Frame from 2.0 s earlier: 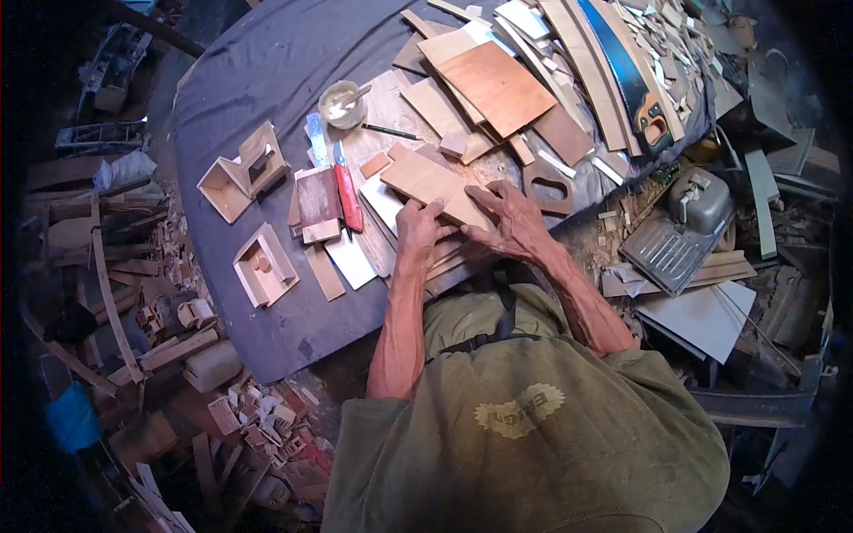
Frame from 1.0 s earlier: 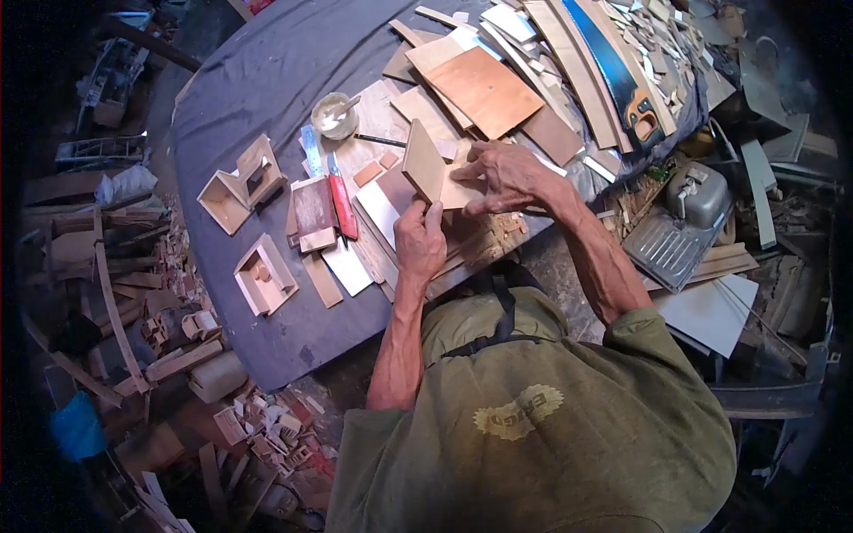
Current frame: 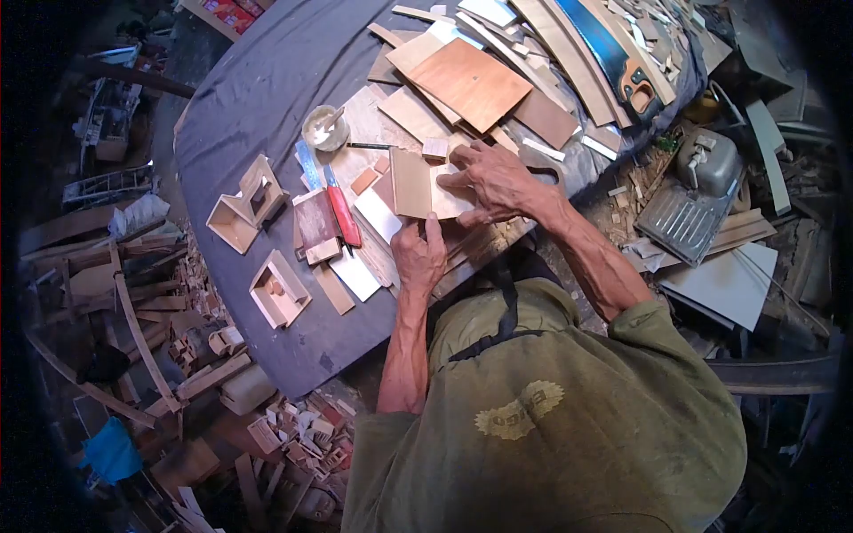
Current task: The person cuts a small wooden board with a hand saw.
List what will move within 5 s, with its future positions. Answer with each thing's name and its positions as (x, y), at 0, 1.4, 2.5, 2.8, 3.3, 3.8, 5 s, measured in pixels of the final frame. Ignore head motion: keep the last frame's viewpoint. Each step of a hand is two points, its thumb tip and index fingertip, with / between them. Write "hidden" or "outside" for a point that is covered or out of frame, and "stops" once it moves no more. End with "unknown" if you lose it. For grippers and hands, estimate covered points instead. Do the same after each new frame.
tan rectangular board: (411, 184) (419, 162) (415, 170) (414, 175) (415, 174) (421, 174) (432, 154)
small reddish board with pale end: (456, 192) (468, 196) (475, 235) (473, 238) (474, 240) (475, 243) (471, 236)
left hand: (431, 216)/(433, 220) (429, 182)/(435, 178) (434, 181)/(423, 169) (426, 182)/(417, 171) (427, 184)/(417, 172) (437, 186)/(425, 177) (454, 194)/(444, 184)
right hand: (468, 220)/(444, 180) (466, 210)/(470, 175) (460, 213)/(446, 202) (461, 219)/(447, 209) (461, 219)/(452, 213) (459, 206)/(456, 214) (463, 188)/(453, 171)

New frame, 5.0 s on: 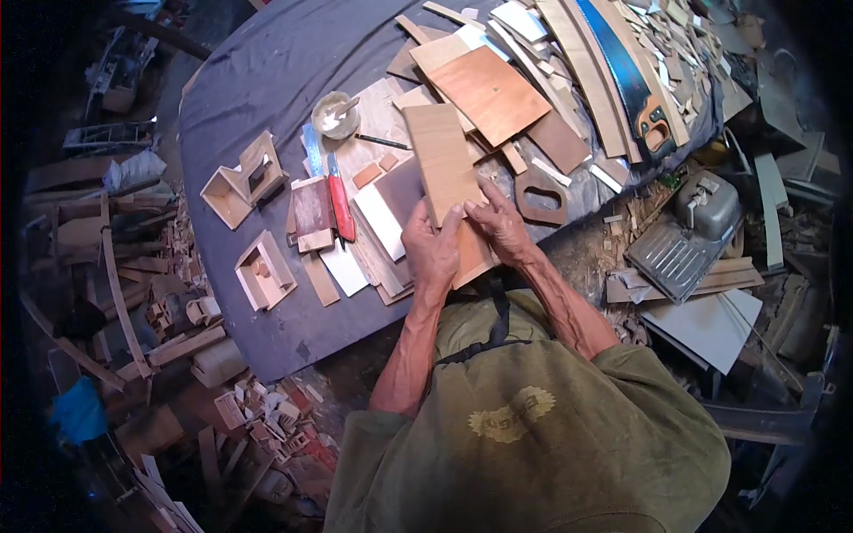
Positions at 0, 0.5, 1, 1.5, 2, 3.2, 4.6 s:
tan rectangular board: (443, 163) (457, 157) (476, 153) (431, 172) (423, 176) (409, 229) (424, 234)
small reddish board with pale end: (469, 251) (477, 243) (478, 223) (476, 246) (486, 226) (473, 213) (465, 196)
white rectangular wood strip: (381, 221) (381, 221) (381, 221) (381, 221) (377, 221) (361, 183) (361, 183)
left hand: (459, 207)/(450, 194) (467, 216)/(463, 189) (491, 224)/(473, 187) (455, 213)/(446, 206) (410, 242)/(386, 223) (407, 222)/(388, 197) (448, 251)/(428, 207)
right hand: (469, 202)/(460, 182) (479, 201)/(476, 170) (492, 202)/(474, 169) (468, 206)/(466, 170) (468, 193)/(472, 190) (467, 211)/(465, 188) (486, 204)/(490, 191)

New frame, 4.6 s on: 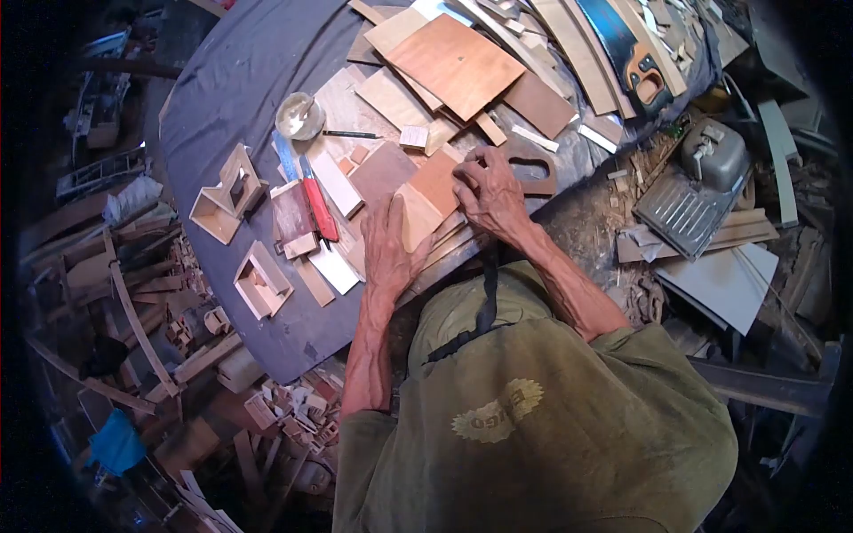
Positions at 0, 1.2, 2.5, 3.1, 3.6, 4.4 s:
tan rectangular board: (400, 227) (398, 231) (370, 253) (376, 249) (371, 248) (370, 253)
maroon sanding block: (293, 219) (293, 219) (287, 224) (280, 263) (291, 282) (294, 279)
try square with blue steel blade: (285, 156) (285, 156) (285, 156) (285, 156) (304, 183) (298, 192)
right hand: (462, 186)/(463, 171) (461, 189)/(463, 172) (289, 223)/(267, 202) (303, 291)/(256, 241) (304, 299)/(263, 264) (357, 136)/(357, 133)

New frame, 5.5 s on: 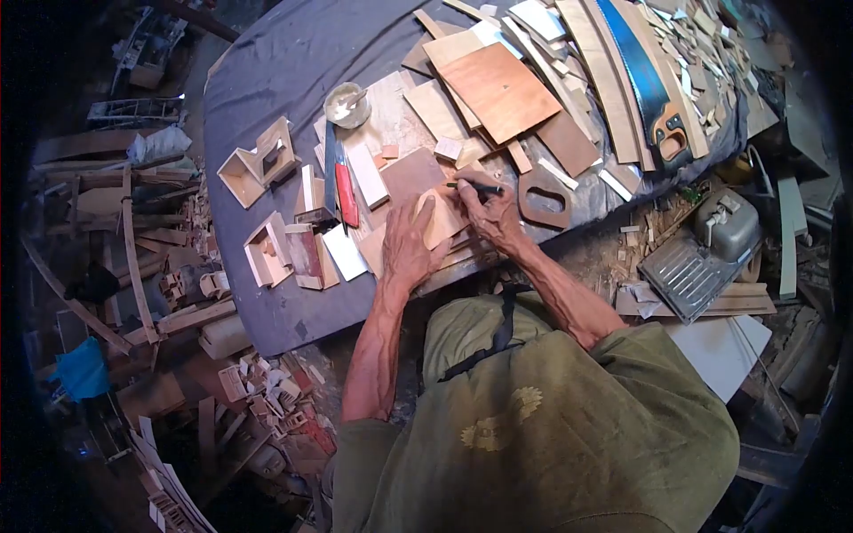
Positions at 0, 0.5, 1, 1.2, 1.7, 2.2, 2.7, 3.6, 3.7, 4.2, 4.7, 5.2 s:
tan rectangular board: (411, 232) (407, 235) (407, 235) (408, 234) (410, 233) (411, 233) (409, 233) (410, 233) (410, 233) (368, 235) (384, 227) (371, 174)
small reddish board with pale end: (464, 188) (464, 188) (464, 188) (464, 188) (464, 188) (464, 188) (464, 188) (464, 188) (464, 188) (464, 188) (462, 198) (510, 188)
black pen: (475, 188) (465, 201) (465, 201) (467, 199) (472, 195) (483, 226) (471, 187) (485, 224) (506, 224) (526, 208) (528, 197) (578, 213)
right hand: (462, 184)/(458, 186) (450, 201)/(448, 196) (449, 200)/(449, 195) (449, 199)/(450, 196) (455, 196)/(453, 192) (468, 226)/(469, 221) (453, 191)/(457, 189) (473, 229)/(477, 226) (485, 226)/(485, 222) (509, 201)/(519, 195) (505, 192)/(516, 190) (553, 196)/(560, 200)

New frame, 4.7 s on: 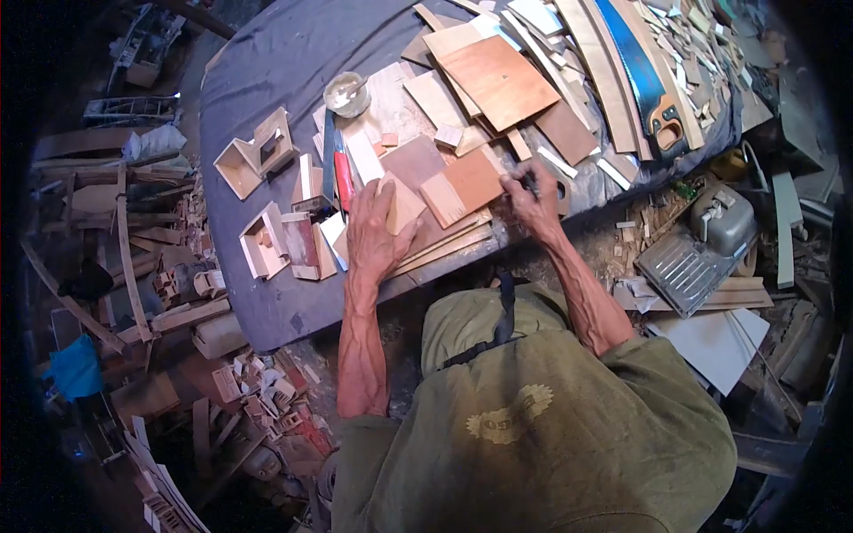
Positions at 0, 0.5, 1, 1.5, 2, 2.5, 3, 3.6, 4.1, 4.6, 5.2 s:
tan rectangular board: (384, 213) (370, 161) (368, 146) stops
small reddish board with pale end: (462, 185) (510, 174) (498, 166) (434, 193) (433, 198) (437, 188) stops
black pen: (529, 183) (579, 198) (570, 194) (531, 202) (557, 158) (573, 132) (569, 99) (578, 97) (624, 83) (642, 70) (614, 73)
large orange plywood panel: (498, 83) (498, 83) (498, 83) (498, 83) (498, 83) (502, 79) (503, 69) (513, 51) (574, 27) (585, 31) (571, 27)
long pale plywood board: (452, 45) (452, 45) (452, 45) (452, 45) (452, 45) (456, 43) (461, 39) (465, 34) (529, 8) (585, 84) (587, 82)
grey-brown wood panel: (417, 49) (417, 49) (417, 49) (417, 49) (417, 49) (417, 49) (417, 49) (417, 49) (417, 49) (417, 49) (468, 65)
left hand: (417, 223)/(390, 184) (410, 166)/(398, 124) (404, 166)/(395, 129) (414, 193)/(407, 181) (407, 191)/(380, 187) (516, 124)/(475, 129) (501, 97)/(474, 123) (512, 73)/(504, 92) (574, 50)/(559, 64) (562, 96)/(557, 106) (484, 67)/(479, 78)
right hand: (506, 177)/(516, 176) (553, 181)/(561, 185) (542, 175)/(549, 181) (513, 181)/(511, 184) (544, 148)/(550, 149) (564, 123)/(573, 113) (558, 91)/(565, 80) (564, 90)/(571, 79) (606, 73)/(609, 70) (623, 59)/(626, 56) (605, 62)/(609, 56)

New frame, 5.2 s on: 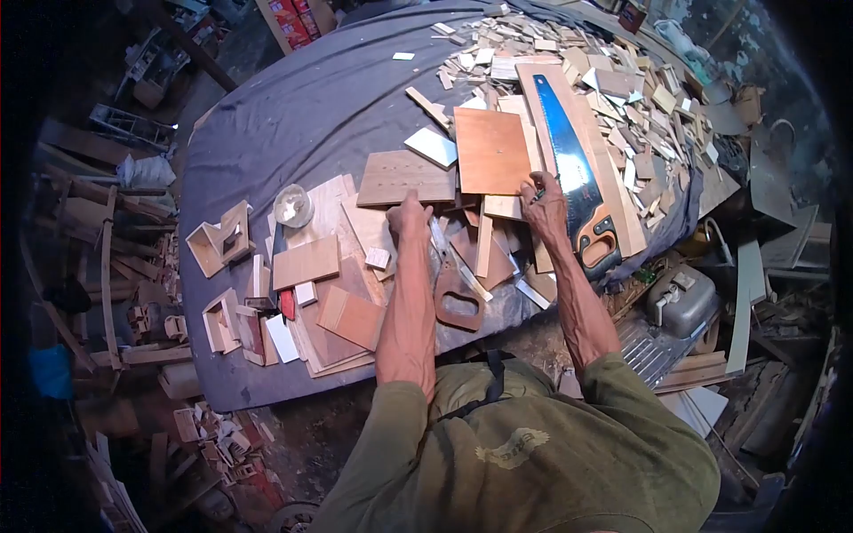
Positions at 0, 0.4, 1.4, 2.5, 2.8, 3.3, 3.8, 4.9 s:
black pen: (537, 195) (547, 198) (540, 203) (554, 263) (469, 305) (396, 317) (398, 355) (335, 270)
large orange plywood panel: (492, 152) (509, 149) stops
grey-brown wood panel: (407, 179) (404, 159) (471, 148) (476, 154) stops
left hand: (412, 191)/(410, 198) (389, 168)/(386, 166) (439, 155)/(441, 158) (381, 195)/(363, 182) (318, 261)/(306, 255) (343, 336)/(319, 320) (366, 333)/(342, 299) (372, 337)/(350, 309)
right hand: (527, 184)/(535, 175) (531, 189)/(540, 178) (530, 196)/(538, 182) (543, 240)/(544, 228) (451, 286)/(447, 277) (382, 309)/(387, 294) (381, 352)/(389, 339) (332, 272)/(322, 257)

